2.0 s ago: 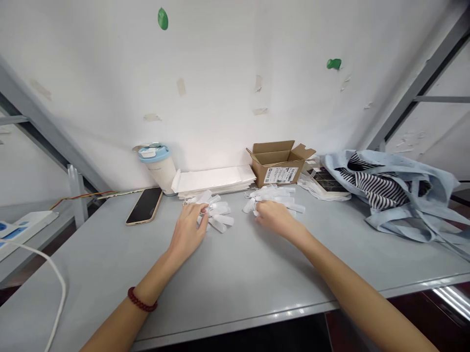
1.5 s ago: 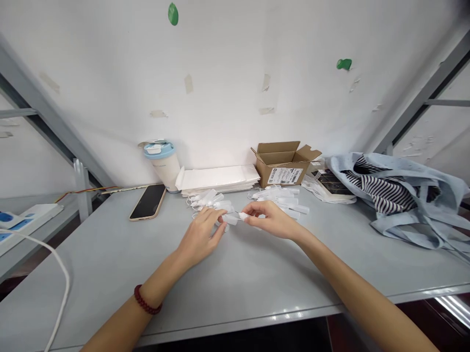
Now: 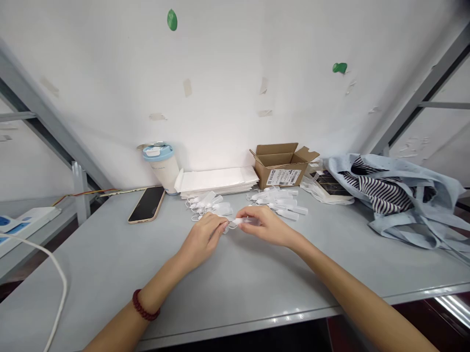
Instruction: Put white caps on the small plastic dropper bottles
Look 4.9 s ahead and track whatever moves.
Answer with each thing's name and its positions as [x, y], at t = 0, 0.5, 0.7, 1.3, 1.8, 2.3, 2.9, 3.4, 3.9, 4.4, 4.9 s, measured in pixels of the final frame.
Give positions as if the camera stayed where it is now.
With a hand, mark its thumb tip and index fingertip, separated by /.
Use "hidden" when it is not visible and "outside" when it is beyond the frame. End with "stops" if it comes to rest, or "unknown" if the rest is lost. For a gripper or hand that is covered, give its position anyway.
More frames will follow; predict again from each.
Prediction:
small plastic dropper bottle with white cap: [244, 222] [243, 224] [242, 225] [243, 223] [240, 221] [238, 220] [237, 219] [236, 224] [237, 217] [214, 206] hidden
left hand: [225, 225]/[229, 230] [225, 227]/[230, 232] [224, 229]/[231, 232] [226, 228]/[231, 228] [223, 225]/[228, 228] [223, 226]/[226, 232] [223, 224]/[227, 226] [224, 230]/[229, 234] [223, 223]/[227, 226] [202, 207]/[206, 206] [207, 211]/[212, 208]
right hand: [241, 225]/[236, 224] [240, 228]/[235, 227] [239, 229]/[234, 230] [240, 227]/[233, 226] [240, 220]/[238, 222] [239, 217]/[237, 223] [240, 216]/[237, 219] [238, 221]/[234, 224] [239, 217]/[238, 205] [247, 218]/[240, 212] [252, 221]/[250, 219]

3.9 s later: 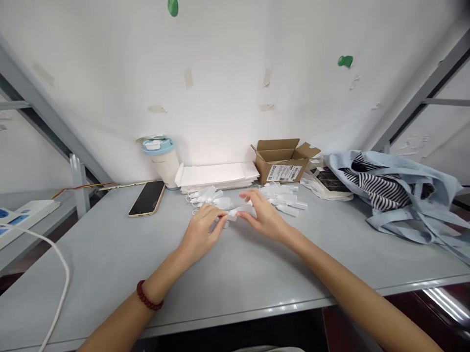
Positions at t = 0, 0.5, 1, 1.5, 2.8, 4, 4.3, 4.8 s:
small plastic dropper bottle with white cap: [238, 211] [215, 201] hidden hidden hidden hidden hidden hidden
left hand: [224, 217]/[228, 220] [203, 201]/[207, 200] [208, 205]/[213, 203] [215, 211]/[221, 207] [222, 215]/[228, 211] [224, 217]/[232, 215] stops
right hand: [240, 211]/[239, 199] [248, 212]/[241, 207] [252, 216]/[250, 214] [248, 207]/[246, 201] [243, 212]/[238, 209] [242, 213]/[238, 214] stops

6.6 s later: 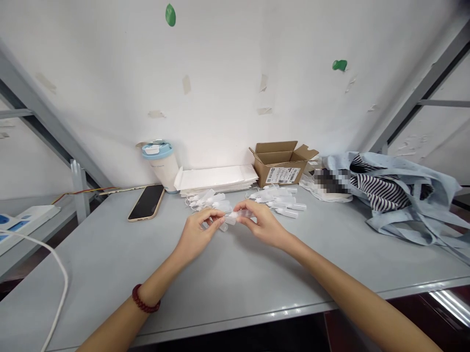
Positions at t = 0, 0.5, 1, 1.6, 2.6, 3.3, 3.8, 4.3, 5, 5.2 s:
small plastic dropper bottle with white cap: [238, 215] [237, 221] [238, 222] [221, 203] hidden hidden hidden hidden hidden hidden
small plastic dropper bottle with white cap: [287, 212] [287, 212] [287, 212] hidden [283, 211] [249, 218] [244, 219] [242, 220] [237, 221] [234, 221]
left hand: [224, 218]/[226, 218] [223, 223]/[227, 227] [226, 224]/[231, 228] [208, 209]/[213, 211] [207, 212]/[212, 209] [220, 219]/[226, 209] [222, 220]/[227, 218] [224, 222]/[228, 224] stops
right hand: [240, 216]/[235, 213] [238, 221]/[233, 219] [239, 223]/[233, 221] [267, 205]/[263, 197] [291, 210]/[284, 209] [248, 221]/[244, 220] [244, 221]/[241, 220] [242, 221]/[238, 219] [244, 219]/[237, 219] [246, 219]/[236, 220]

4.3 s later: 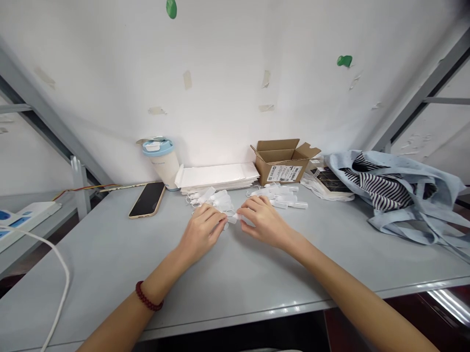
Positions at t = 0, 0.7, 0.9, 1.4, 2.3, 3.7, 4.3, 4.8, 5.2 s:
small plastic dropper bottle with white cap: [243, 218] [238, 219] [235, 219] [234, 220] [242, 216] [243, 210] [238, 220] [239, 211] [211, 190]
left hand: [225, 220]/[229, 222] [225, 221]/[230, 222] [225, 221]/[229, 222] [225, 224]/[229, 226] [227, 219]/[230, 225] [226, 215]/[229, 222] [229, 225]/[230, 235] [223, 216]/[226, 222] [199, 199]/[201, 200]
right hand: [243, 219]/[239, 217] [245, 217]/[238, 217] [247, 217]/[237, 218] [254, 222]/[235, 223] [241, 219]/[235, 213] [244, 212]/[238, 210] [244, 218]/[234, 221] [247, 214]/[240, 208] [284, 202]/[277, 203]

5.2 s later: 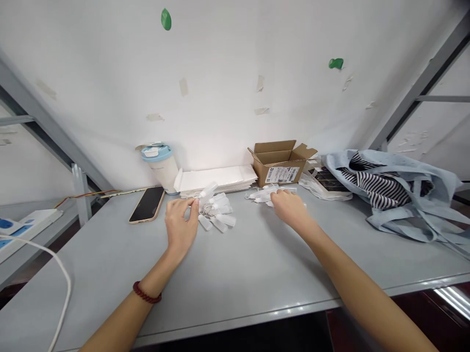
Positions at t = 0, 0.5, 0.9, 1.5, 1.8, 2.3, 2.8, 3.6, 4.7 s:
small plastic dropper bottle with white cap: [273, 205] [271, 206] [257, 206] [245, 219] stops
left hand: [198, 203]/[200, 203] [204, 207]/[207, 201] [208, 209]/[212, 203] [218, 216]/[222, 210] [221, 218]/[226, 219] [225, 220]/[227, 223] [225, 220]/[228, 224] [225, 221]/[229, 225] [230, 228]/[234, 218]
right hand: [283, 203]/[276, 204] [278, 207]/[273, 209] [255, 209]/[254, 210] [245, 221]/[240, 223] stops

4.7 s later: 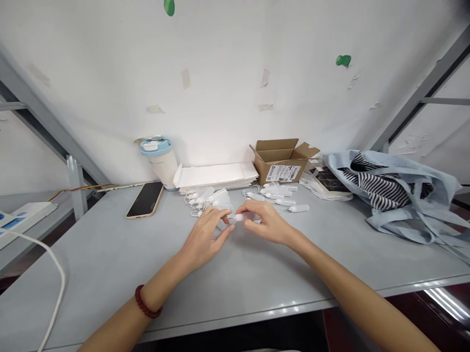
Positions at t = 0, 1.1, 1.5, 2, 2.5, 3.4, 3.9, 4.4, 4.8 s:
small plastic dropper bottle with white cap: [245, 217] [241, 225] [240, 220] [241, 223] [228, 210] [230, 212] hidden hidden hidden
small plastic dropper bottle with white cap: hidden [252, 203] [252, 203] [252, 203] [252, 204] [251, 197] [240, 207] stops
left hand: [230, 226]/[234, 215] [227, 222]/[227, 233] [227, 216]/[227, 226] [227, 221]/[227, 229] [215, 211]/[217, 214] [217, 213]/[219, 214] [217, 208]/[218, 204] [220, 211]/[221, 211] [225, 217]/[227, 222]
right hand: [245, 220]/[237, 220] [242, 228]/[232, 226] [243, 225]/[233, 222] [240, 225]/[232, 225] [248, 208]/[244, 204] [249, 198]/[249, 195] [241, 206]/[236, 208] [242, 204]/[241, 211] [242, 204]/[242, 212]

